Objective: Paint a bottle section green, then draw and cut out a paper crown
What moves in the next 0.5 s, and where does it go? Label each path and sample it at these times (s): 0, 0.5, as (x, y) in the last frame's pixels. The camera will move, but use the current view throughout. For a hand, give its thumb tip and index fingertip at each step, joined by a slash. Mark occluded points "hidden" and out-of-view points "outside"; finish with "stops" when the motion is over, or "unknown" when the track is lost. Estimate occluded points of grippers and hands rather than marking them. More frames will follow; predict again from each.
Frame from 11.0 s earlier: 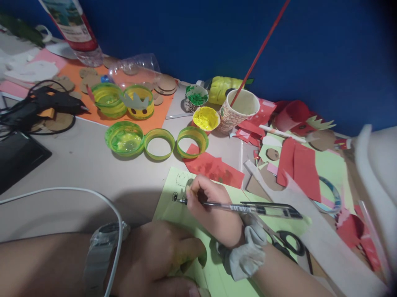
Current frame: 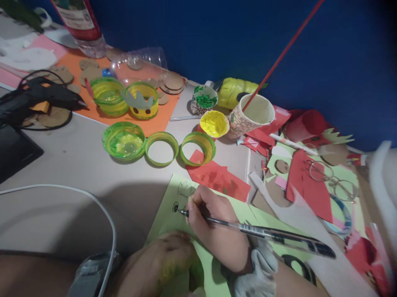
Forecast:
left hand: outside/(200, 294) (205, 295)/(206, 274)

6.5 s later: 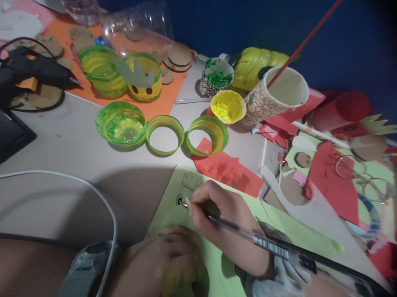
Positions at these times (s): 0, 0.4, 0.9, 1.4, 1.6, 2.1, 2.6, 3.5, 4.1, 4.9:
black gel pen: (264, 243) (265, 241) (263, 242) (265, 239) (264, 239) (265, 239) (265, 238) (264, 238) (266, 237) (266, 235)
left hand: outside/(204, 284) outside/(204, 290) outside/(201, 287) (212, 296)/(202, 286) (209, 293)/(202, 284) (205, 289)/(202, 281) outside/(204, 290) unknown

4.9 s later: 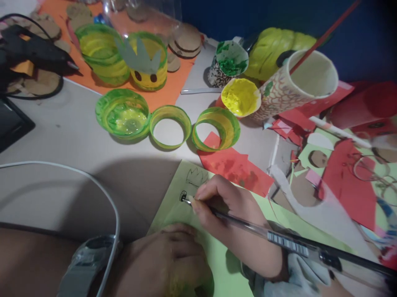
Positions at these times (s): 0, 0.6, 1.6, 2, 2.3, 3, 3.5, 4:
left hand: outside/(216, 291) outside outside outside outside outside/(213, 293) outside/(222, 285) (211, 292)/(200, 282)

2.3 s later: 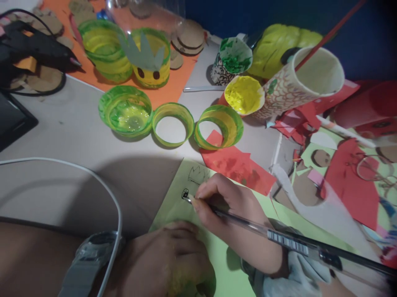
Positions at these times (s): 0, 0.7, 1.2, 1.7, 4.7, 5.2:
black gel pen: (279, 238) (280, 239) (277, 237) (276, 235) (278, 232) (277, 231)
left hand: outside outside/(215, 289) outside/(224, 281) (213, 288)/(202, 278) outside/(229, 271) outside

